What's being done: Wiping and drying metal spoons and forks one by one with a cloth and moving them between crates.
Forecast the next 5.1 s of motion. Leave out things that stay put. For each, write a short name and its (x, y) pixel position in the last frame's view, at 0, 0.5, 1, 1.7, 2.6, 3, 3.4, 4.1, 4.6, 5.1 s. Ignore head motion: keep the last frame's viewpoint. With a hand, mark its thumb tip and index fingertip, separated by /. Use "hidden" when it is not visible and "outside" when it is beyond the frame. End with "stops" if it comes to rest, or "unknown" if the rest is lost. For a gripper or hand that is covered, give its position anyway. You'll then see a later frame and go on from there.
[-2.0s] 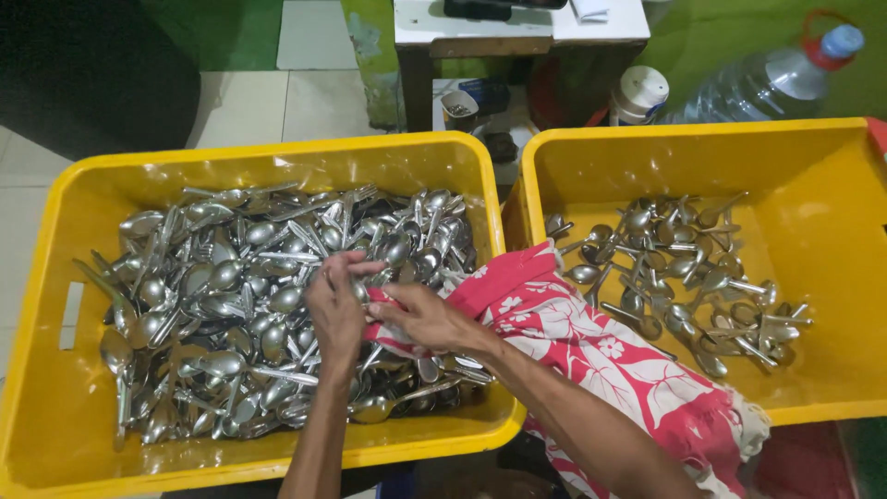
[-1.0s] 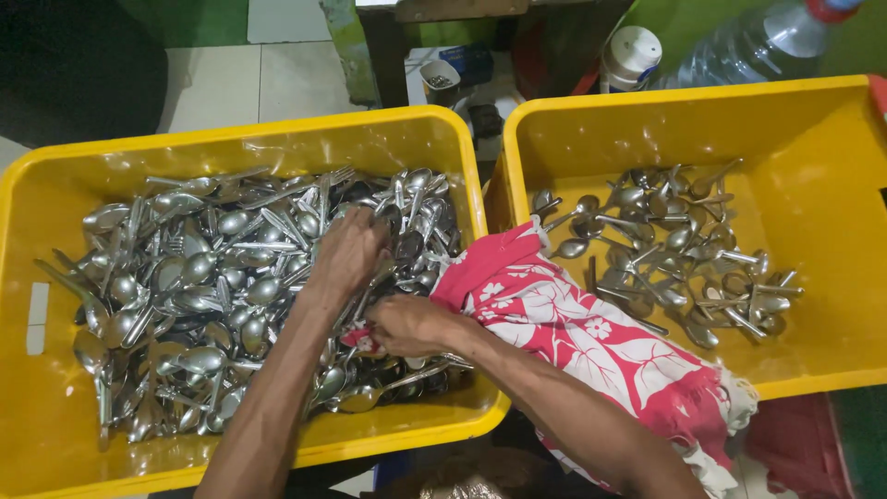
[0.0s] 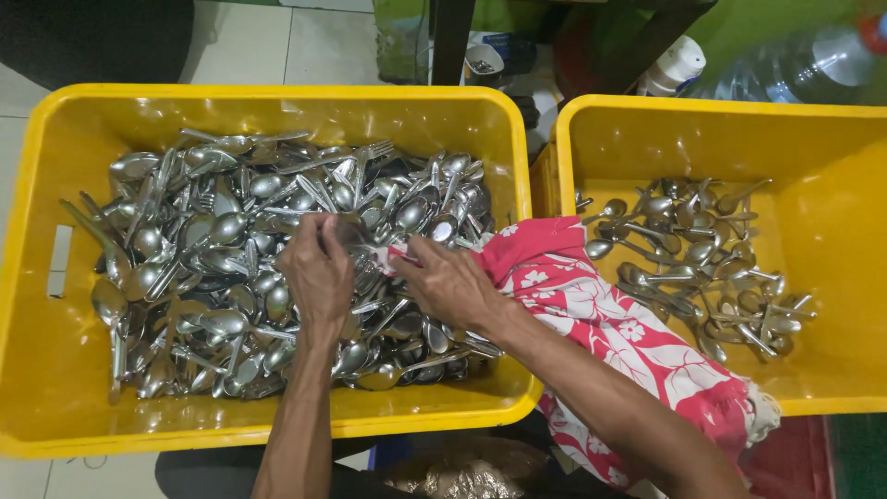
metal spoon: (366, 252) (362, 246) (364, 247) (384, 212) (350, 223) (387, 223) (401, 238) (386, 235) (394, 256) (418, 244)
left hand: (330, 220)/(338, 221) (323, 221)/(329, 224) (351, 223)/(359, 230) (353, 225)/(355, 218) (358, 232)/(387, 231) (381, 250)/(406, 264) (388, 255)/(408, 274) (373, 255)/(391, 258) (398, 258)/(408, 277) (412, 272)/(412, 283)
right hand: (412, 266)/(394, 261) (409, 269)/(401, 269) (400, 253)/(399, 252) (407, 252)/(411, 270) (403, 270)/(409, 282) (412, 229)/(414, 216) (417, 221)/(424, 229) (454, 204)/(452, 186) (413, 233)/(408, 231) (437, 203)/(428, 202)

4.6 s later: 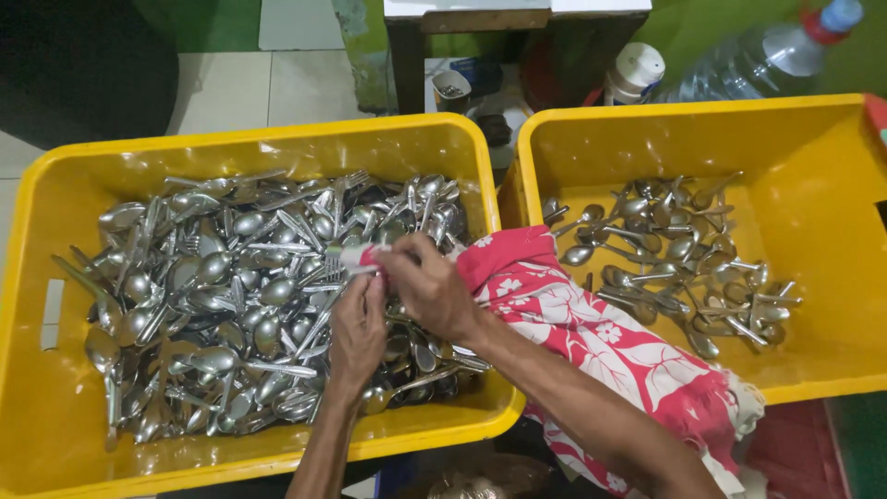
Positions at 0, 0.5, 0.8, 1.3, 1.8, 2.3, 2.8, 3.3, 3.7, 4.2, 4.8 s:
metal spoon: (377, 274) (401, 260) (402, 262) (363, 287) (340, 288) (383, 308) hidden hidden hidden hidden hidden
left hand: (380, 276)/(392, 293) (397, 288)/(398, 299) (401, 282)/(394, 281) (341, 251)/(363, 232) (298, 248)/(331, 235) (346, 255)/(379, 242) (329, 253)/(376, 237) (246, 236)/(266, 244) (416, 196)/(409, 182) (339, 278)/(332, 282) (354, 292)/(370, 300)
right hand: (394, 250)/(389, 248) (416, 220)/(408, 219) (408, 243)/(408, 229) (402, 247)/(394, 234) (381, 340)/(374, 343) (385, 253)/(384, 250) (372, 286)/(356, 271) (360, 336)/(350, 327) (376, 318)/(387, 311) (418, 238)/(426, 226) (400, 254)/(391, 240)

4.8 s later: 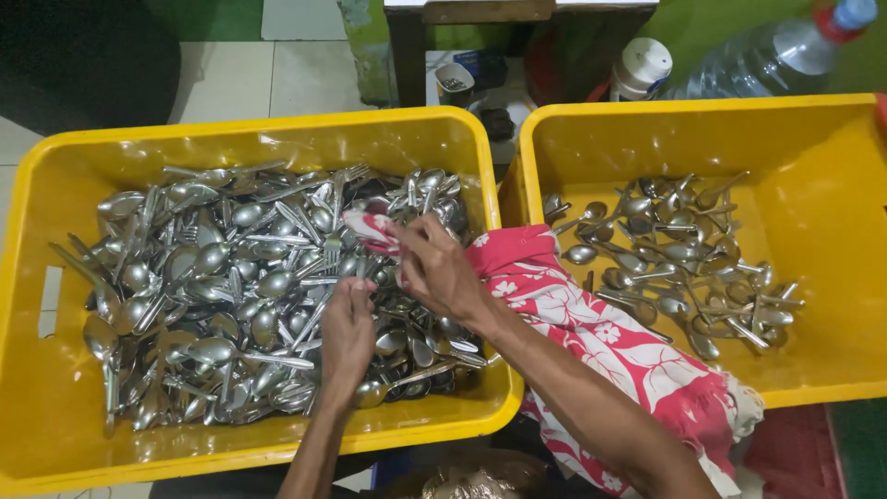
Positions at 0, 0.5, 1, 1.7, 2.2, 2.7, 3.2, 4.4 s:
red and white floral cloth: (599, 338) (588, 337) (580, 337) (589, 340) (602, 343) (610, 344) (593, 337) (606, 343)
metal spoon: (360, 268) (351, 274) (320, 263) (339, 252) (378, 280) (395, 268) (400, 248) (405, 262)
left hand: (359, 288)/(374, 296) (390, 270)/(384, 276) (355, 249)/(356, 267) (363, 258)/(374, 283) (377, 297)/(392, 317) (385, 304)/(403, 328) (394, 292)/(408, 319) (384, 237)/(395, 229)
right hand: (406, 252)/(397, 237) (422, 241)/(416, 242) (416, 272)/(415, 283) (411, 277)/(399, 259) (397, 265)/(392, 254) (415, 236)/(416, 231) (421, 228)/(408, 221) (396, 276)/(386, 273)

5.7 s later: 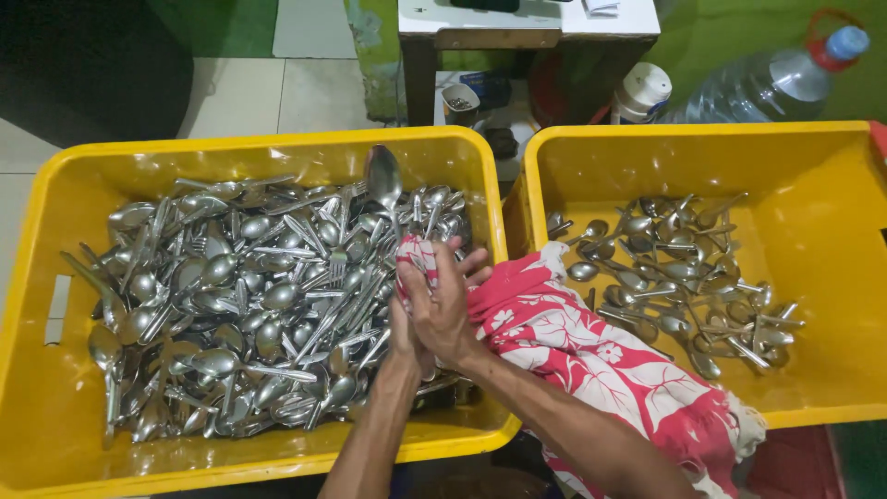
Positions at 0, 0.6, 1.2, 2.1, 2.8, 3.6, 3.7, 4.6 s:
metal spoon: (389, 201) (366, 207) (359, 263) (377, 283) (307, 295) hidden hidden hidden
metal fork: hidden hidden hidden hidden hidden (370, 261) (373, 263) (373, 284)
left hand: (384, 261)/(408, 257) (373, 280)/(389, 275) (351, 288)/(375, 296) (380, 316)/(373, 291) (252, 238)/(288, 246) (356, 290)/(347, 291) (356, 291)/(346, 292) (371, 303)/(386, 308)
right hand: (398, 264)/(400, 261) (391, 259)/(393, 255) (391, 266)/(390, 250) (390, 252)/(394, 251) (363, 333)/(369, 351) (382, 369)/(382, 355) (386, 365)/(377, 351) (393, 265)/(379, 253)

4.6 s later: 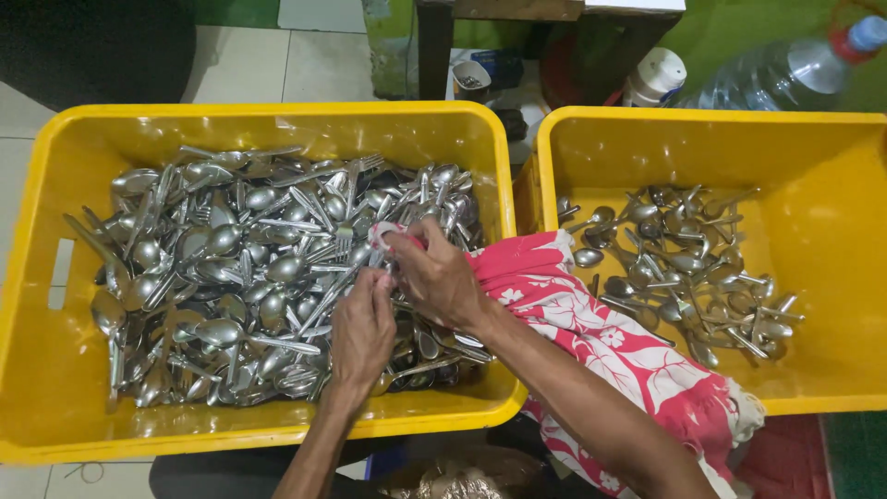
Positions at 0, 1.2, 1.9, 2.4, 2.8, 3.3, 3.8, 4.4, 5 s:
red and white floral cloth: (603, 344) (593, 336) (589, 334) (602, 336) (577, 328) (595, 337) (585, 325) (594, 340) (595, 334)
metal fork: (380, 263) (367, 236) (431, 204) (474, 182) (481, 144) (468, 216) (454, 292) (405, 251) (346, 248)
left hand: (378, 282)/(392, 287) (380, 269)/(389, 268) (414, 253)/(429, 290) (448, 268)/(456, 318) (389, 268)/(405, 269) (422, 275)/(428, 272) (416, 251)/(427, 255) (418, 266)/(441, 279) (367, 267)/(380, 273)
right hand: (400, 244)/(386, 232) (414, 233)/(405, 218) (427, 243)/(422, 228) (463, 171)/(457, 186) (540, 153)/(536, 138) (445, 300)/(427, 293) (465, 357)/(454, 344) (407, 221)/(409, 214) (434, 231)/(426, 209)

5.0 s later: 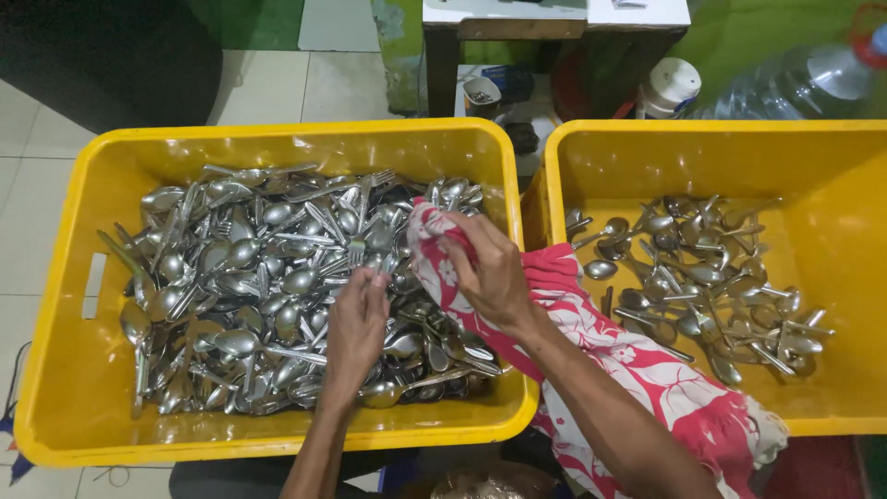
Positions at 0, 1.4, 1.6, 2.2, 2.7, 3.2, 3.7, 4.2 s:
red and white floral cloth: (603, 349) (607, 352) (602, 349) (605, 350) (619, 360) stops
metal fork: (358, 261) hidden (731, 251) hidden hidden hidden hidden hidden
metal spoon: hidden hidden hidden (377, 250) (404, 270) (410, 270) (399, 255) (403, 272)
left hand: (376, 280)/(389, 286) (371, 288)/(356, 284) (361, 291)/(350, 282) (366, 291)/(381, 304) (390, 304)/(407, 321) (399, 303)/(416, 321) (375, 298)/(399, 307) (386, 303)/(403, 315)
right hand: (442, 245)/(435, 223) (434, 232)/(444, 210) (441, 236)/(447, 219) (451, 230)/(443, 216) (425, 238)/(428, 235) (424, 227)/(433, 229) (469, 200)/(469, 190) (410, 243)/(407, 230)

